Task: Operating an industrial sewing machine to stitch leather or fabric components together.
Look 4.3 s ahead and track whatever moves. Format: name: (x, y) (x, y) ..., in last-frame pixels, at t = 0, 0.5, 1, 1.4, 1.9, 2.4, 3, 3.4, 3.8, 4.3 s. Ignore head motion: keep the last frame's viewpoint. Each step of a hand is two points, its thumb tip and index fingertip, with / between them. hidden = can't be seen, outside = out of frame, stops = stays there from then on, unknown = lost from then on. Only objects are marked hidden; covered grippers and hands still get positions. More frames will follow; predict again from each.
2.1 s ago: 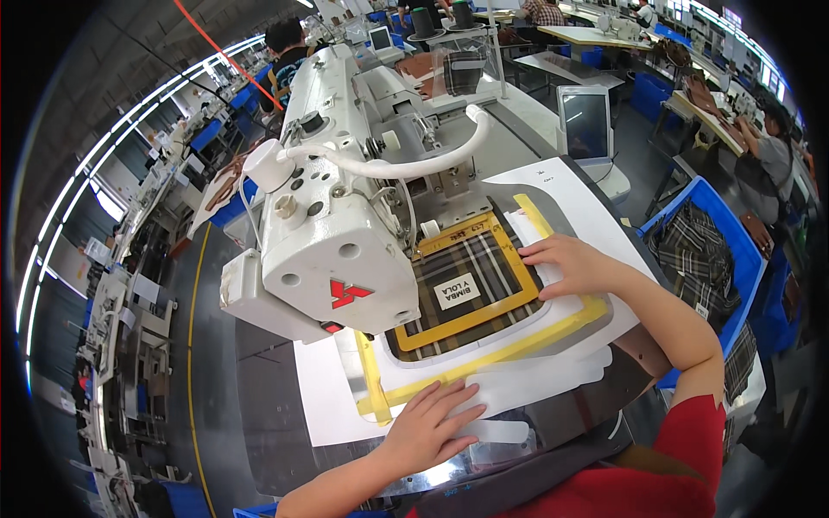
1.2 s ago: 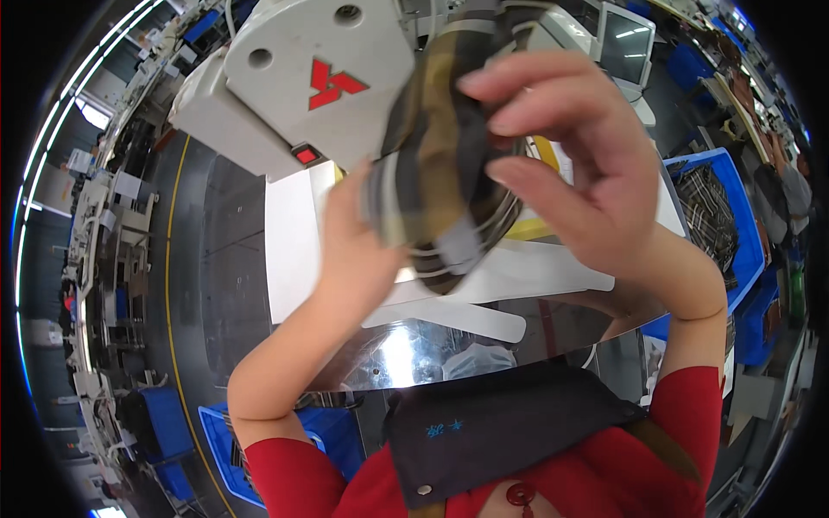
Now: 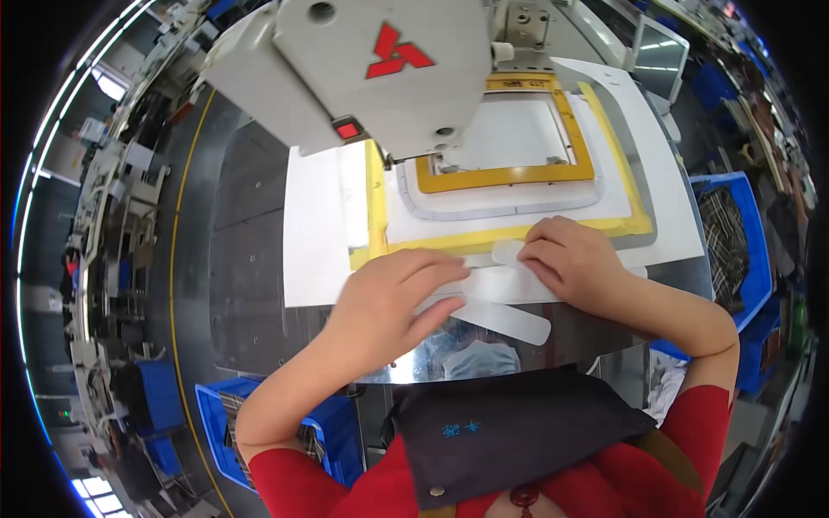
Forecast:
translucent white backing strip: (551, 259) (519, 271) (498, 262) (480, 201) (593, 135) (554, 198) (457, 177) (491, 168) (504, 165) (491, 164)
bunch of translucent white strips: (499, 285) (497, 306) (504, 309) (492, 296) (523, 313) (496, 306) stops
left hand: (456, 303)/(459, 270) (459, 297)/(454, 285) (439, 267)/(430, 266) (417, 253)/(394, 259) (489, 314)/(521, 282) (457, 354)/(483, 320) unknown
right hand: (533, 261)/(532, 252) (512, 295)/(503, 276) (469, 281)/(459, 262) (490, 196)/(497, 201) (617, 124)/(602, 131) (571, 180)/(576, 190) (466, 178)/(471, 173) (524, 171)/(530, 169) (542, 173)/(552, 164) (518, 167)/(518, 146)

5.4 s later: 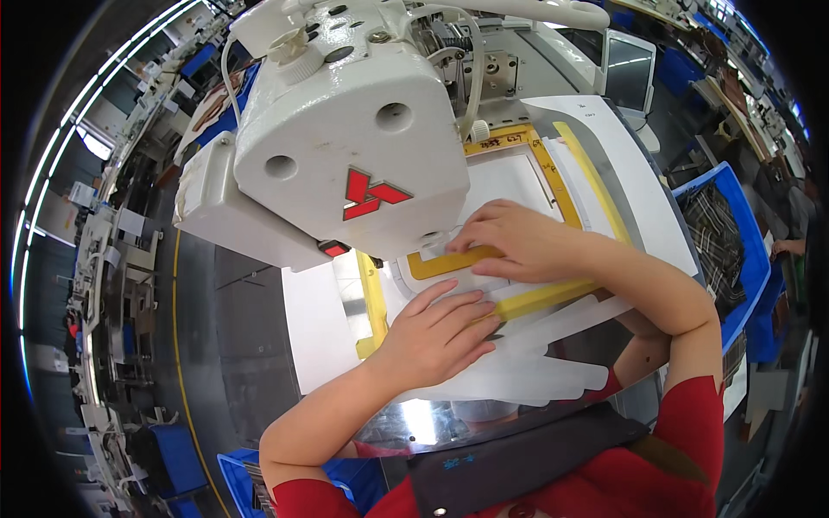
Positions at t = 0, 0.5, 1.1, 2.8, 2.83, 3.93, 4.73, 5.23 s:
plain plaid fabric panel: hidden hidden (305, 440) (326, 352) (325, 349) (452, 266) (489, 217) (501, 215)
left hand: (484, 343)/(494, 319) (490, 328)/(496, 310) (329, 411)/(320, 409) (318, 261)/(307, 241) (317, 259)/(309, 239) (337, 225)/(333, 208) (381, 195)/(374, 180) (422, 336)/(423, 302)
right hand: (476, 266)/(464, 249) (574, 238)/(555, 206) (551, 284)/(542, 277) (399, 325)/(364, 323) (398, 327)/(363, 323) (547, 282)/(529, 261) (528, 118)/(530, 117) (584, 283)/(584, 265)

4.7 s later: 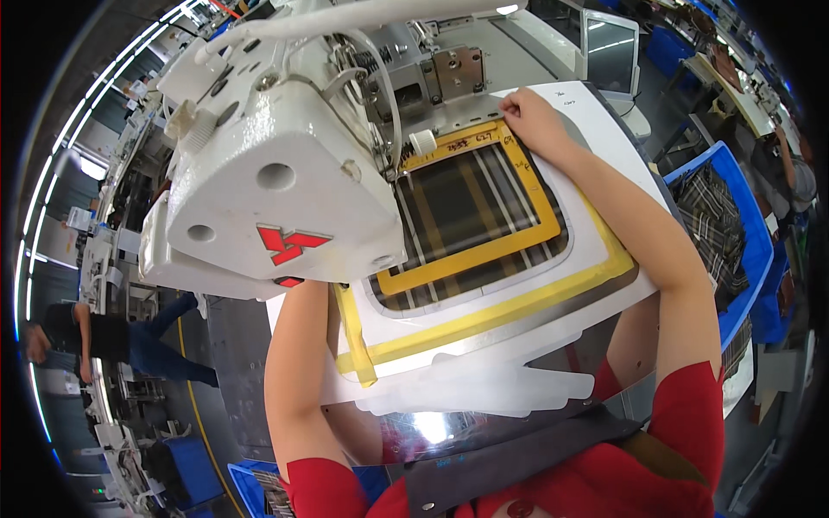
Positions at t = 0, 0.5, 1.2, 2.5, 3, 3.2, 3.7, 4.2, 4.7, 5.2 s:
plaid pocket piece with white label: hidden hidden hidden (701, 268) (585, 272) (517, 321) (511, 220) (447, 223) (459, 211) (461, 210)
left hand: (354, 208)/(347, 193) (402, 345)/(399, 313) (430, 351)/(425, 318) (395, 337)/(399, 315) (474, 340)/(474, 292) (489, 317)/(484, 293) (364, 286)/(364, 280) (376, 239)/(371, 201) (389, 242)/(388, 214) (393, 251)/(393, 225)
right hand: (501, 112)/(503, 110) (564, 284)/(563, 265) (553, 302)/(553, 270) (721, 235)/(724, 232) (632, 249)/(631, 231) (537, 299)/(533, 283) (503, 176)/(507, 173) (439, 177)/(443, 171) (431, 301)/(409, 277) (435, 291)/(411, 271)

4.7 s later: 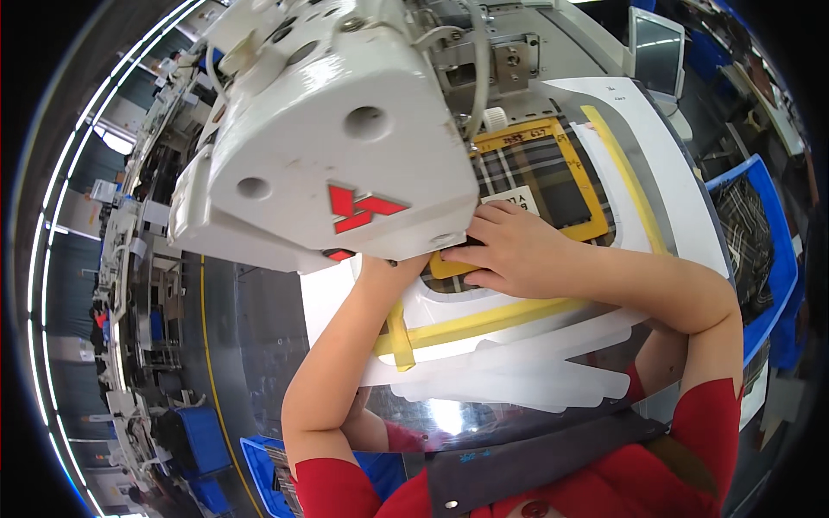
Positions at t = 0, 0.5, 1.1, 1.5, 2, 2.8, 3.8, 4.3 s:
plaid pocket piece with white label: (508, 194) (510, 193) (527, 198) (532, 202) (531, 195) (502, 212) (514, 216) (511, 218)
left hand: (433, 220)/(435, 192) (437, 229)/(439, 203) (465, 218)/(462, 197) (470, 194)/(460, 172) (453, 203)/(456, 191) (408, 220)/(416, 199) (425, 254)/(420, 227) (482, 252)/(487, 195)
right hand: (473, 283)/(452, 257) (478, 274)/(455, 251) (518, 249)/(493, 230) (526, 232)/(500, 217) (525, 231)/(506, 214) (475, 222)/(460, 199) (550, 206)/(537, 170) (565, 211)/(560, 169)

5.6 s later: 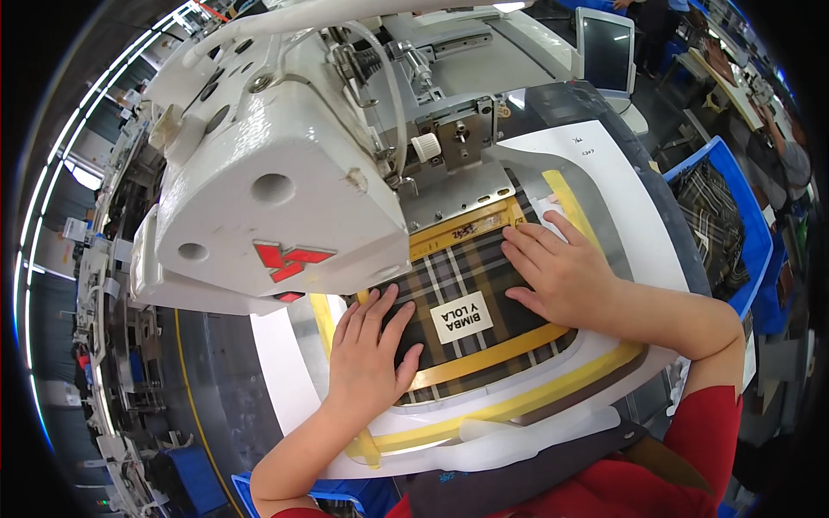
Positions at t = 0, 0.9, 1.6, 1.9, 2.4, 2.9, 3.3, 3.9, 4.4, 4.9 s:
plaid pocket piece with white label: (456, 300) (455, 296) (441, 290) (442, 286) (434, 287) (420, 285) (409, 275) (391, 274) (375, 269) (375, 269)
bunch of translucent white strips: (518, 436) (518, 436) (518, 436) (518, 436) (518, 436) (518, 436) (518, 436) (518, 436) (518, 436) (507, 358)
left hand: (414, 348)/(408, 303) (486, 313)/(476, 264) (484, 303)/(477, 259) (488, 311)/(503, 281) (481, 312)/(497, 287) (465, 318)/(478, 296) (466, 309)/(460, 279) (442, 292)/(419, 261) (479, 383)/(479, 320) (465, 385)/(481, 356)
right hand: (515, 290)/(511, 245) (511, 291)/(508, 249) (526, 314)/(514, 283) (535, 333)/(524, 307) (529, 329)/(518, 305) (515, 320)/(501, 296) (501, 294)/(488, 272) (481, 268)/(473, 253) (474, 270)/(465, 249) (473, 269)/(457, 225)

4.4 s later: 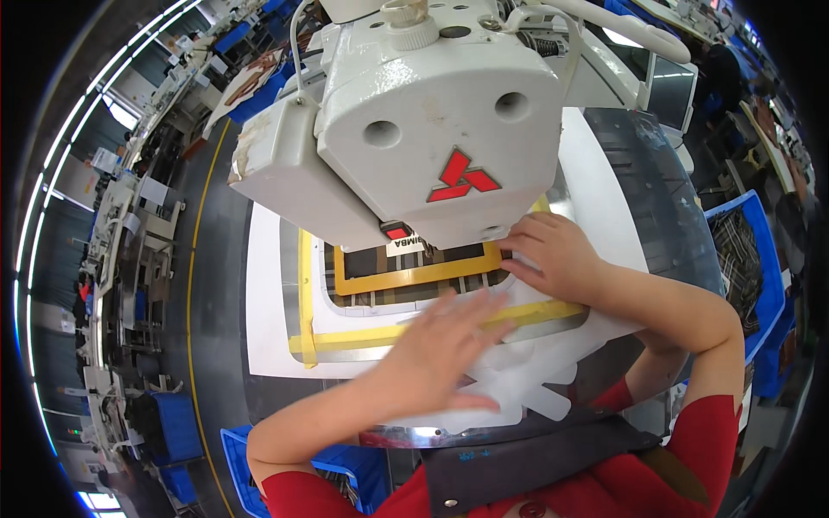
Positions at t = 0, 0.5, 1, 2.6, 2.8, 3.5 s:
plain plaid fabric panel: (414, 256) (414, 256) (414, 256) (253, 479) (257, 483) hidden
plaid pocket piece with white label: (409, 246) (409, 246) (409, 246) (251, 484) (253, 488) hidden
bunch of translucent white strips: (518, 376) (519, 374) (504, 384) (454, 368) (436, 390) (460, 381)
left hand: (491, 385)/(506, 319) (475, 385)/(498, 357) (431, 422)/(454, 398) (272, 488)/(255, 478) (282, 475)/(265, 466) (439, 408)/(447, 368)
right hand: (508, 268)/(503, 244) (508, 266)/(499, 218) (557, 267)/(541, 210) (444, 374)/(418, 368) (414, 402)/(389, 403) (474, 405)/(454, 382)

